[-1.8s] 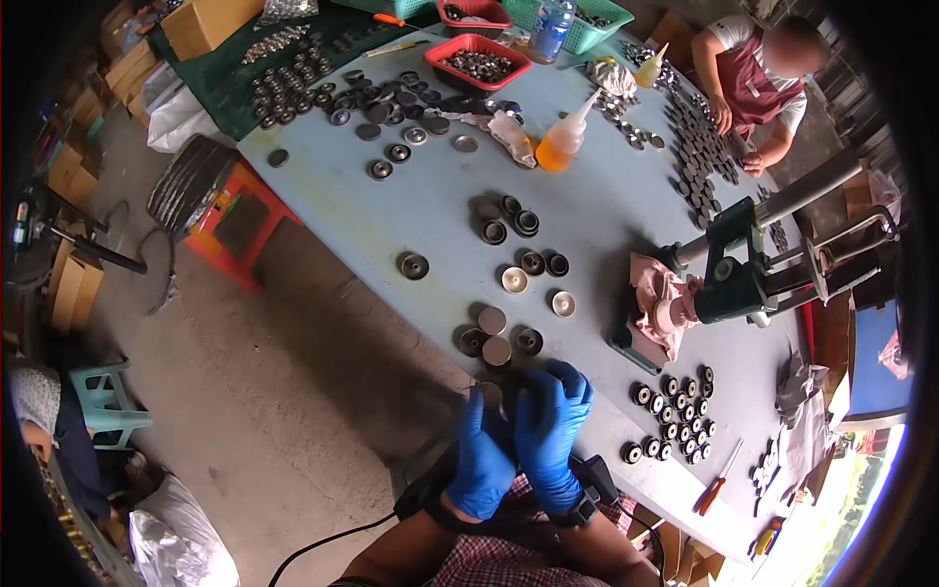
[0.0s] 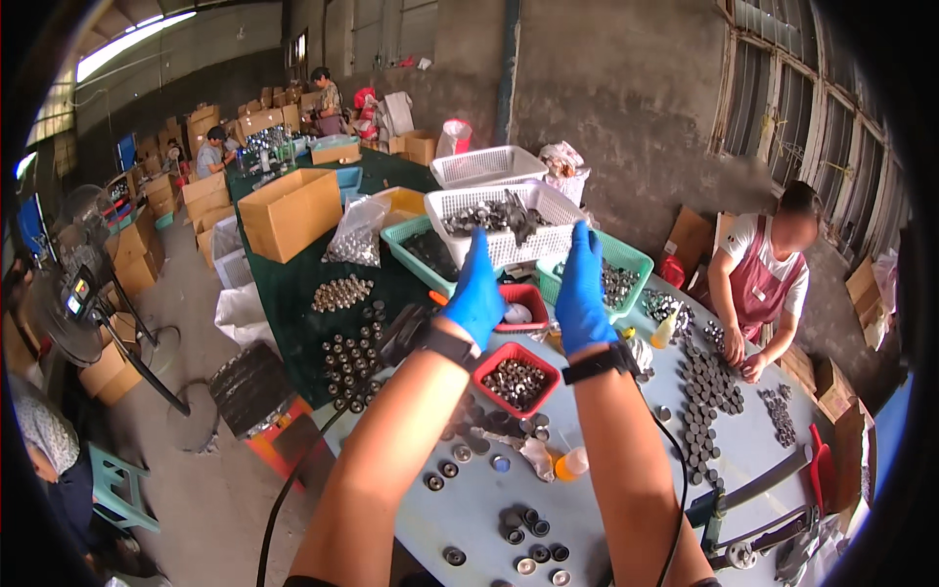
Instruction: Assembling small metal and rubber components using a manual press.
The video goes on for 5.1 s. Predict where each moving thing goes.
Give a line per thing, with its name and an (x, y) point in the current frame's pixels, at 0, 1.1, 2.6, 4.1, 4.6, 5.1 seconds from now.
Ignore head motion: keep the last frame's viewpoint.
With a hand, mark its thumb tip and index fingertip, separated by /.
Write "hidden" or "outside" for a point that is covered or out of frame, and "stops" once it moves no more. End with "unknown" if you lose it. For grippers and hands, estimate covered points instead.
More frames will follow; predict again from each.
white basket of metal caps: (503, 223) (500, 242) stops
stack of round metal caps: hidden outside (471, 578) (542, 583) (502, 556) (530, 539)
left hand: (489, 233)/(521, 240) outside/(507, 578) (465, 564)/(474, 551) (469, 544)/(466, 540) (495, 550)/(511, 543) (526, 516)/(545, 518)
right hand: (578, 226)/(582, 231) (555, 573)/(569, 555) (562, 566)/(558, 565) (560, 568)/(534, 566) (511, 566)/(502, 563) (541, 552)/(551, 530)

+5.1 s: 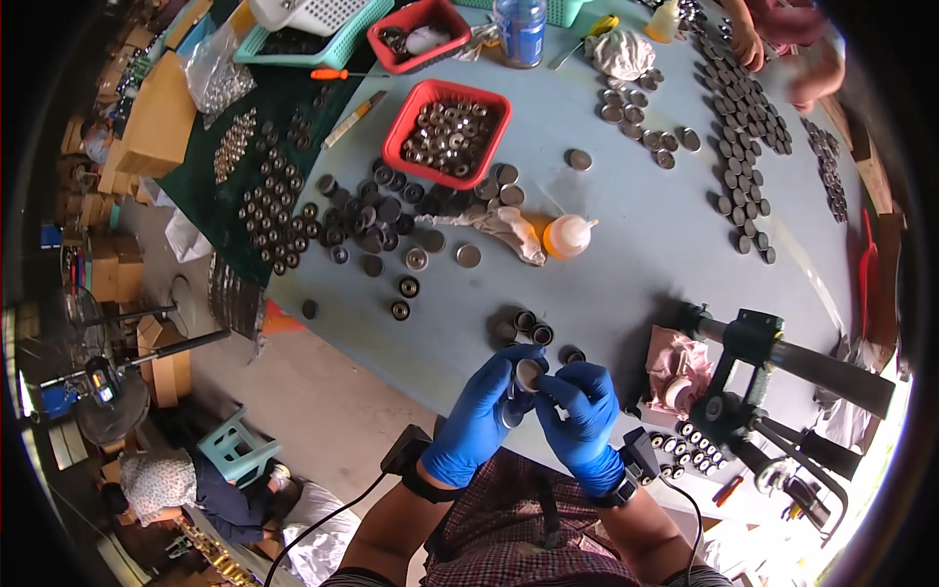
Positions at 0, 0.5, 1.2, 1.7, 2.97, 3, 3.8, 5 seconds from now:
left hand: (504, 368)/(537, 354) (454, 297)/(483, 277) outside (441, 42)/(437, 42) (442, 319)/(403, 293) (445, 314)/(405, 286) (366, 304)/(359, 294) (395, 293)/(369, 272)
right hand: (542, 395)/(545, 377) (426, 349)/(439, 285) (673, 225)/(687, 206) (664, 226)/(680, 203) (531, 314)/(523, 286) (499, 324)/(484, 295) (377, 245)/(374, 192) (499, 372)/(520, 313)

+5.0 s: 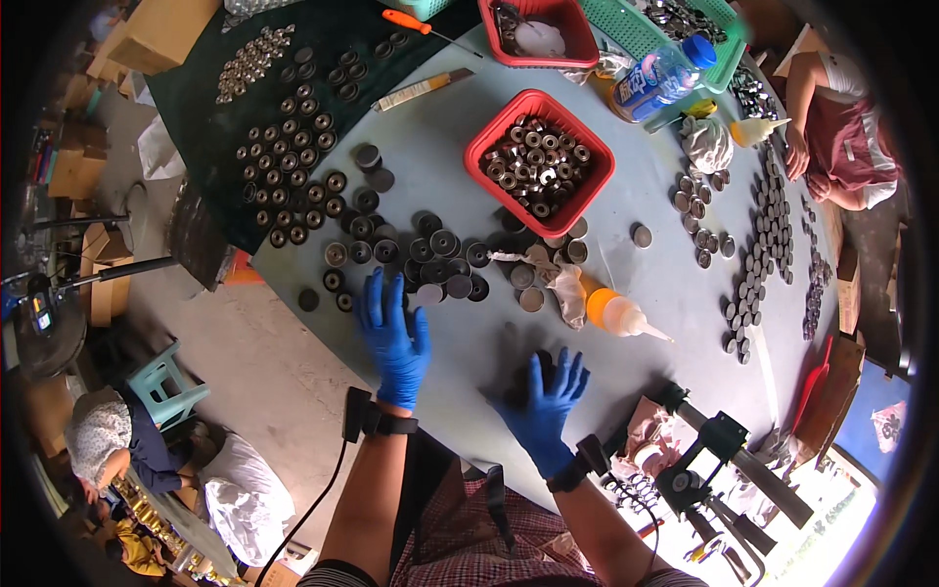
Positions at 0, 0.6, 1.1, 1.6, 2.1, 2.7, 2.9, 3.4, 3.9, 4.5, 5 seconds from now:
bunch of black rubber rings: hidden (552, 380) (581, 354) (626, 336) (618, 346) stops
pile of dark round caps: (437, 261) (437, 261) (437, 261) (448, 265) (493, 321) (557, 419) (544, 418) stops
black wheel with metal cap: hidden hidden hidden hidden (534, 299) (599, 432) (600, 498) (588, 584) (636, 545) (615, 446) (647, 444)
crumpled stained rag: (565, 288) (565, 288) (565, 288) (565, 288) (554, 268) (564, 281) stops
left hand: (419, 307)/(397, 276) (438, 304)/(416, 267) (447, 279)/(427, 240) (464, 256)/(463, 221) (496, 323)/(505, 295) (569, 431)/(578, 408) (582, 500)/(602, 496) (577, 586)/outside (621, 548)/(647, 538) (612, 450)/(621, 441) (651, 448)/(650, 444)
right hand: (495, 400)/(536, 354) (526, 415)/(557, 389) (550, 373)/(561, 344) (604, 362)/(614, 345) (536, 317)/(536, 282) (588, 453)/(604, 412) (584, 511)/(603, 481) (582, 586)/(594, 571) (625, 554)/(648, 541) (666, 537)/(681, 521) (786, 559)/(789, 529)

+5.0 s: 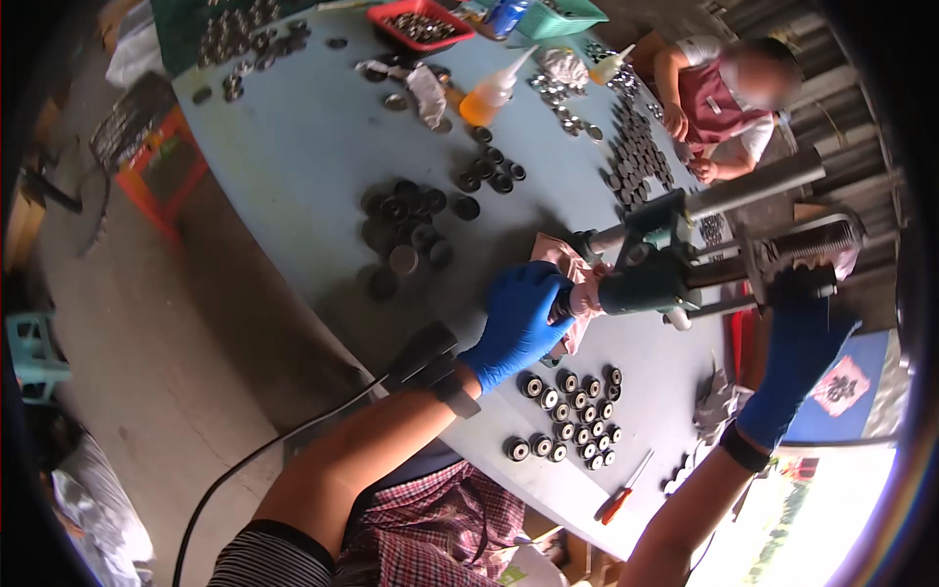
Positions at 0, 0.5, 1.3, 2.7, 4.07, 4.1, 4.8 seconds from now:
green manual press: (653, 264) (653, 264) (653, 264) (653, 264) (629, 263) (629, 262) (702, 307)
black wheel with metal cap: (563, 299) (572, 303) (574, 306) (542, 428) hidden hidden (660, 350)
left hand: (572, 312)/(567, 290) (572, 316)/(568, 288) (570, 318)/(572, 284) (563, 452)/(598, 423) (510, 351)/(527, 272) (509, 348)/(527, 272) (597, 354)/(633, 302)
right hand: (850, 320)/(819, 261) (847, 318)/(820, 327) (828, 387)/(796, 389) (580, 429)/(580, 416) (765, 253)/(763, 232) (766, 244)/(762, 228) (788, 310)/(781, 308)

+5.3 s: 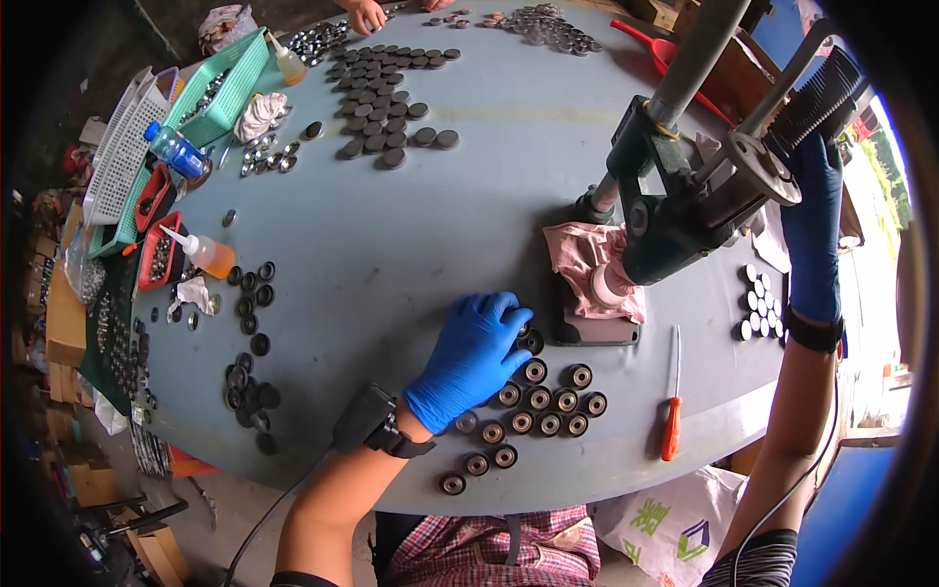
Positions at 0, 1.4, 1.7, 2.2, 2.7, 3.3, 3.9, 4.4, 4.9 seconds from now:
pile of dark round caps: (249, 396) (249, 396) (252, 390) (275, 377) (270, 369) stops
bunch of black bearing wheels: (528, 411) (528, 411) (528, 411) (448, 407) (426, 372) (421, 382) stops
black bearing wheel, capped: hidden hidden hidden hidden hidden (376, 296) (384, 297) (399, 287) (401, 283)
dark round metal cap: hidden hidden hidden hidden hidden hidden hidden (325, 395) (386, 334)
left hand: (522, 351)/(523, 322) (177, 281)/(173, 262) (245, 365)/(229, 336) (320, 407)/(298, 367) (432, 468)/(457, 447) (346, 430)/(345, 417) (317, 422)/(315, 399) (338, 404)/(321, 374) (386, 346)/(380, 317)
right hand: (798, 121)/(781, 111) (578, 445)/(603, 404) (536, 459)/(588, 383) (463, 435)/(475, 354) (443, 314)/(427, 291) (390, 303)/(379, 292) (345, 388)/(343, 382) (419, 286)/(406, 268) (418, 293)/(409, 290)

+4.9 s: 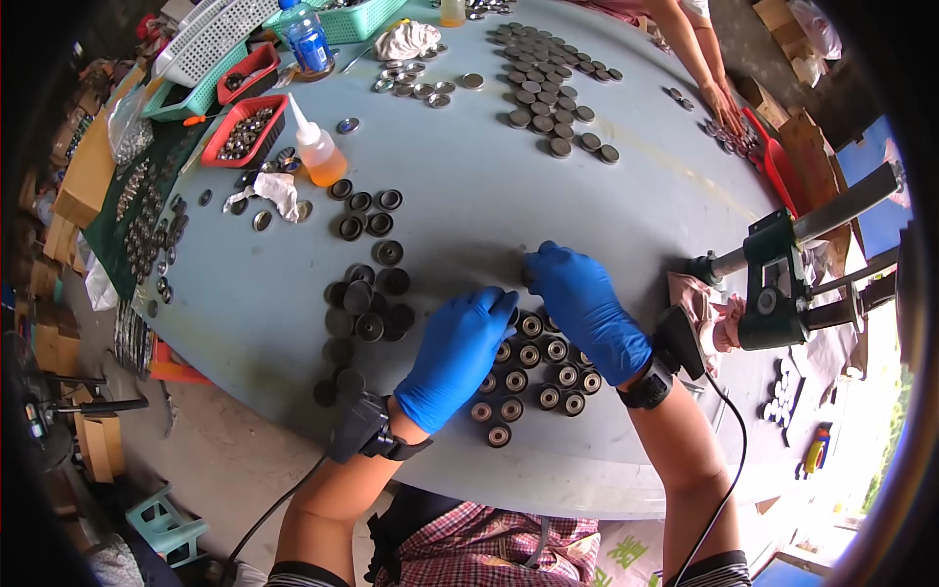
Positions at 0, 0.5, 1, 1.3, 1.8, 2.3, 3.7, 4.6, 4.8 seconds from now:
black bearing wheel, capped: (534, 269) (541, 270) (540, 268) (557, 243) (562, 249) stops
dark round metal cap: (511, 314) (509, 318) (511, 317) (502, 315) (502, 315) (490, 356) (521, 279) stops
left hand: (506, 326)/(513, 296) (505, 337)/(512, 308) (508, 336)/(515, 309) (482, 351)/(480, 286) (425, 394)/(419, 360) (478, 386)/(464, 336) (409, 369)/(415, 345) (526, 335)/(537, 307) (524, 331)/(534, 307)
right hand: (541, 284)/(533, 278) (544, 285)/(545, 276) (549, 276)/(542, 272) (563, 250)/(557, 248) (535, 305)/(518, 268) (487, 377)/(485, 336) (458, 333)/(448, 312) (605, 348)/(604, 320) (605, 347)/(602, 323)

